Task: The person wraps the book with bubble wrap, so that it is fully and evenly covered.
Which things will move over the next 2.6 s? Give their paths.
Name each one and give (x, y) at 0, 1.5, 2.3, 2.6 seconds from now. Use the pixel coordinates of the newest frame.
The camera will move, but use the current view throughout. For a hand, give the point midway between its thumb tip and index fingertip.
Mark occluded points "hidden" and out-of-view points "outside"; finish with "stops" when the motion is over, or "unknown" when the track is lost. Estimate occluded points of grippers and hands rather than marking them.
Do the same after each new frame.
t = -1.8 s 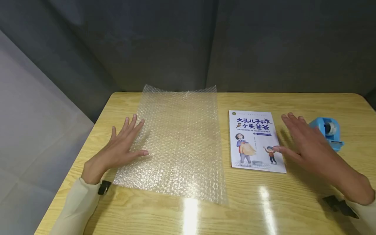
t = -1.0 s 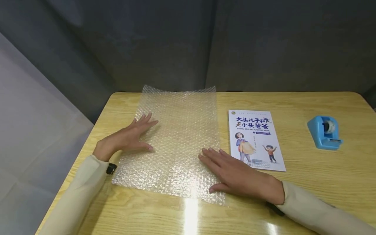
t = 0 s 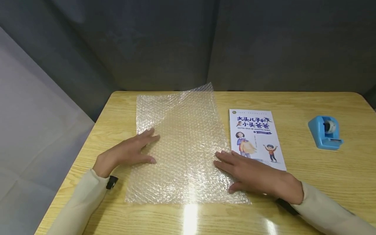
clear bubble wrap sheet: (181, 144) (191, 151) stops
left hand: (164, 147) (166, 160) (171, 157) (192, 151)
right hand: (226, 175) (241, 171) (247, 158) (259, 144)

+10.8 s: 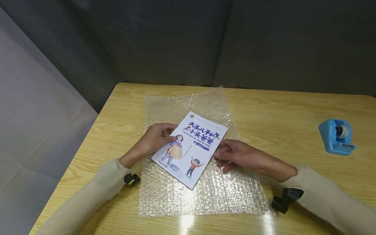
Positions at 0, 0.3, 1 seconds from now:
right hand: (220, 154) (224, 150) (233, 165)

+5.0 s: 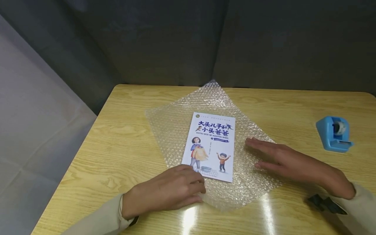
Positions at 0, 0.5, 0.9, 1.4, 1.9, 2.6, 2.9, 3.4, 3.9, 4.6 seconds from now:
left hand: (208, 194) (208, 170) (207, 156) (206, 150) (206, 148) (215, 152) (217, 161) (216, 158) unknown
right hand: (253, 152) (252, 153) (252, 153) (251, 155) (241, 164) (230, 175) (230, 175) (229, 175) (229, 172) (225, 137)

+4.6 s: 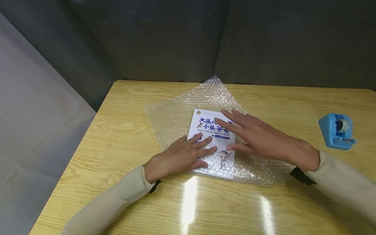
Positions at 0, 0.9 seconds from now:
right hand: (226, 135) (223, 101)

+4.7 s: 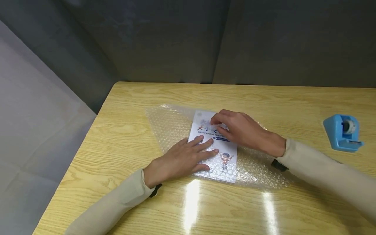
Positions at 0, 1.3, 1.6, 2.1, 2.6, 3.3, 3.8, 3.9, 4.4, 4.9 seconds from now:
left hand: (218, 159) (213, 159) (213, 161) (213, 150) unknown
right hand: (218, 127) (217, 144) (218, 146) stops

